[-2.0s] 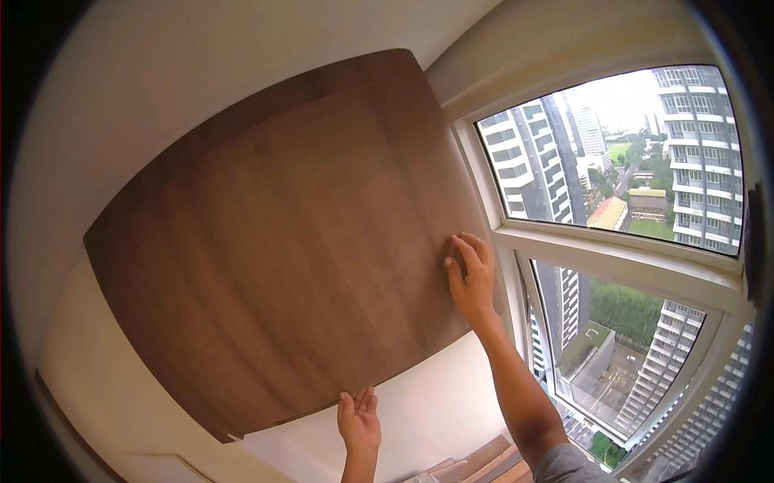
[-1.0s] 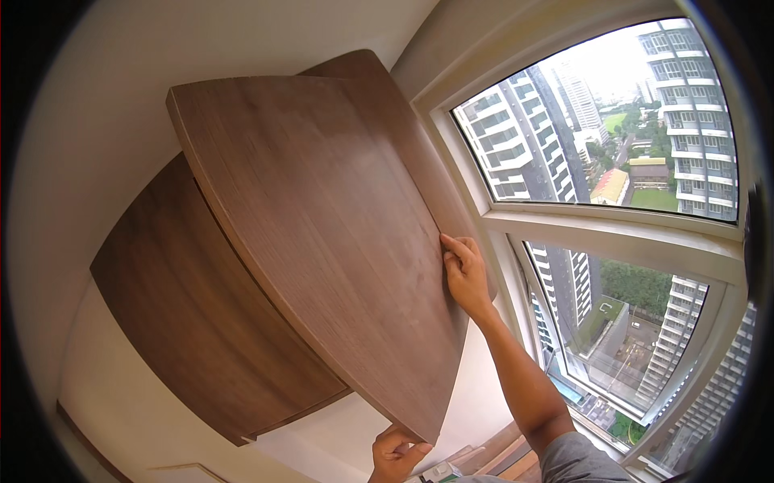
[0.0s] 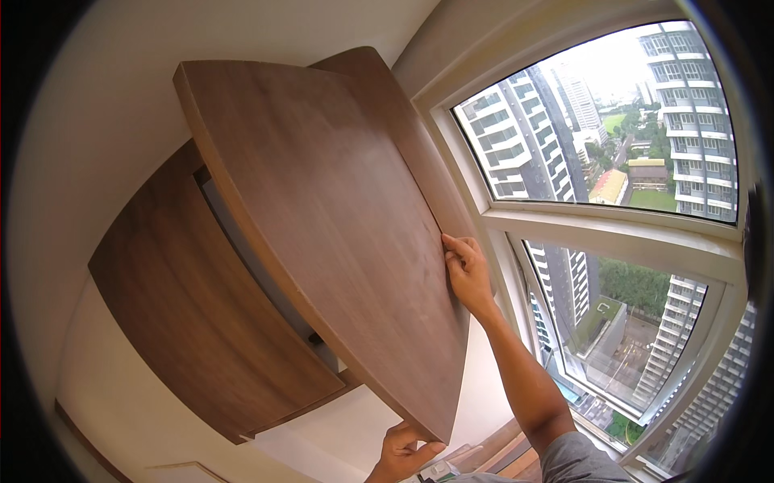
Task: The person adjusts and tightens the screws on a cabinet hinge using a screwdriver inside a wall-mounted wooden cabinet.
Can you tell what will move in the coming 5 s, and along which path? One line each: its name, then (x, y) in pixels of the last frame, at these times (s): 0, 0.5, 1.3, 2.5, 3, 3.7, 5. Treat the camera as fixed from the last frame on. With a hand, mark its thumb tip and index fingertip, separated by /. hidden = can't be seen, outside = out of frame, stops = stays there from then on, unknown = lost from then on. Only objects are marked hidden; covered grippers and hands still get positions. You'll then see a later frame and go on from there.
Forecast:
wood-grain cabinet door with white inner face: (351, 235) (397, 205) (491, 152) (408, 263) stops
wood-grain cabinet door with white inner face: (200, 314) (200, 314) (200, 314) (198, 414) (146, 433) (201, 443) (201, 443)
left hand: (440, 440)/(437, 433) (497, 434)/(498, 426) (425, 358)/(398, 329) (262, 466)/(198, 448) outside (322, 338)/(317, 320) unknown
right hand: (450, 250)/(445, 235) (467, 252)/(458, 243) (587, 269)/(596, 232) (397, 329)/(390, 324) (378, 309)/(377, 307) (391, 308)/(390, 307) (379, 289)/(386, 293)

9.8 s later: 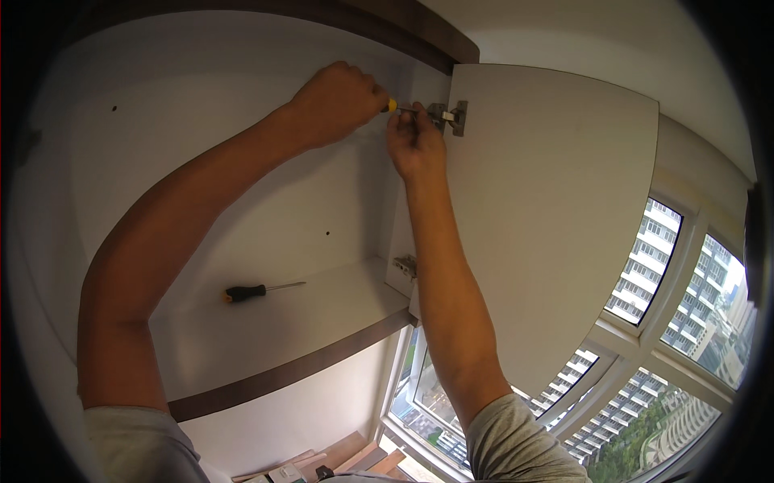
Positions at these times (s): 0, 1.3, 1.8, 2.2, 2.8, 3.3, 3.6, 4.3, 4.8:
large black and yellow screwdriver: (388, 105) (363, 395) (350, 414) (354, 412) (340, 414) (263, 349) (239, 322) (200, 303) (218, 329)
left hand: (360, 101)/(361, 96) (368, 406)/(355, 401) (354, 428)/(339, 417) (347, 425)/(339, 415) (332, 432)/(321, 414) (250, 362)/(240, 347) (227, 327)/(217, 319) (196, 306)/(191, 291) (309, 397)/(294, 351)
right hand: (425, 110)/(416, 99) (384, 373)/(370, 374) (368, 391)/(356, 399) (369, 395)/(356, 399) (353, 404)/(336, 394) (367, 412)/(352, 397) (385, 406)/(374, 400) (639, 396)/(632, 375) (570, 386)/(547, 349)

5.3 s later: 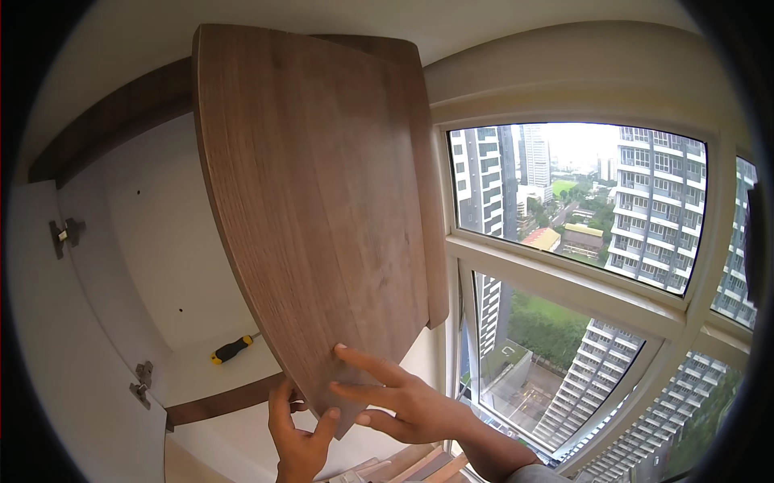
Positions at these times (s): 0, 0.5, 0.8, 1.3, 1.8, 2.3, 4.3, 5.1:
wood-grain cabinet door with white inner face: (321, 217) (308, 211) (299, 213) (321, 214) (330, 230) (330, 230) (330, 230) (313, 215)
wood-grain cabinet door with white inner face: (79, 356) (79, 356) (79, 356) (79, 356) (79, 356) (107, 427) (146, 279) (192, 355)
left hand: (338, 411)/(297, 376) (297, 382)/(274, 371) (282, 362)/(267, 359) (285, 357)/(269, 356) (188, 472)/(204, 461) outside (263, 389)/(274, 396) (304, 384)/(312, 385)
right hand: (357, 419)/(338, 385) (390, 366)/(383, 348) (394, 357)/(387, 343) (391, 363)/(387, 353) (335, 384)/(335, 389) (321, 373)/(318, 381) (353, 357)/(347, 367) (346, 345)/(343, 350)

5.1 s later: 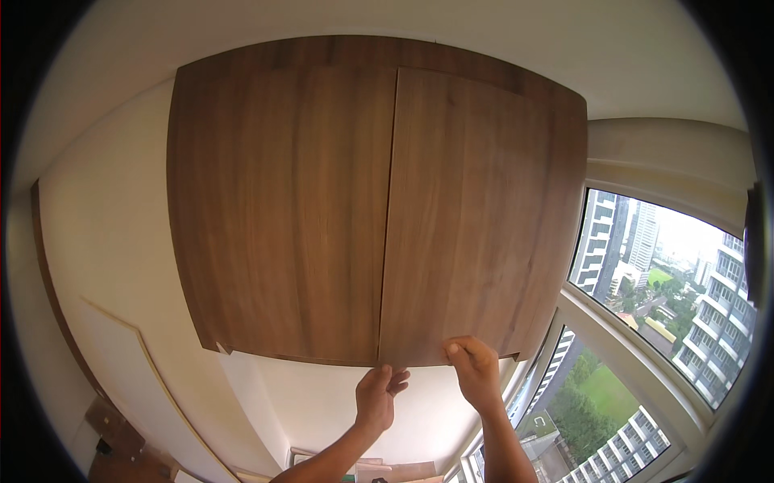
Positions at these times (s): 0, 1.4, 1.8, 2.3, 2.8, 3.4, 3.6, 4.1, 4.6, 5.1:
wood-grain cabinet door with white inner face: (466, 217) (436, 222) stops
left hand: (386, 365)/(392, 368) (374, 354)/(389, 357) (374, 362)/(382, 365) (350, 351)/(359, 354) (344, 346)/(349, 356) (342, 354)/(347, 362) (346, 352)/(353, 356) (300, 353)/(290, 346) (256, 330)/(222, 312) (236, 359)/(225, 353)
right hand: (453, 342)/(446, 346) (494, 364)/(485, 367) (454, 388)/(448, 390) (458, 374)/(449, 378) (436, 353)/(424, 359) (433, 358)/(422, 364) (432, 355)/(422, 360) (443, 348)/(433, 353) (503, 352)/(473, 343) (522, 342)/(506, 328)

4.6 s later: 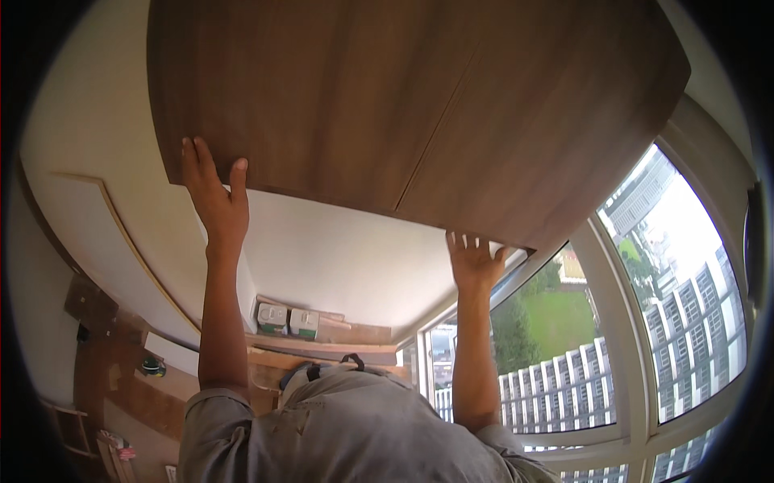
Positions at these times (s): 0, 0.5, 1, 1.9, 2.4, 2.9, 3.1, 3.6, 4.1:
left hand: (240, 158)/(198, 136) (209, 198)/(196, 190) (249, 167)/(277, 149) (234, 178)/(249, 162) (244, 174)/(253, 160) (252, 187)/(260, 186) (255, 184)/(258, 180) (247, 180)/(258, 174) (232, 179)/(241, 171)
right hand: (509, 243)/(479, 221) (527, 242)/(517, 219) (519, 235)/(517, 213) (570, 221)/(555, 212) (586, 221)/(569, 213) (594, 223)/(574, 211) (594, 224)/(574, 212) (596, 219)/(574, 209) (587, 229)/(569, 216)

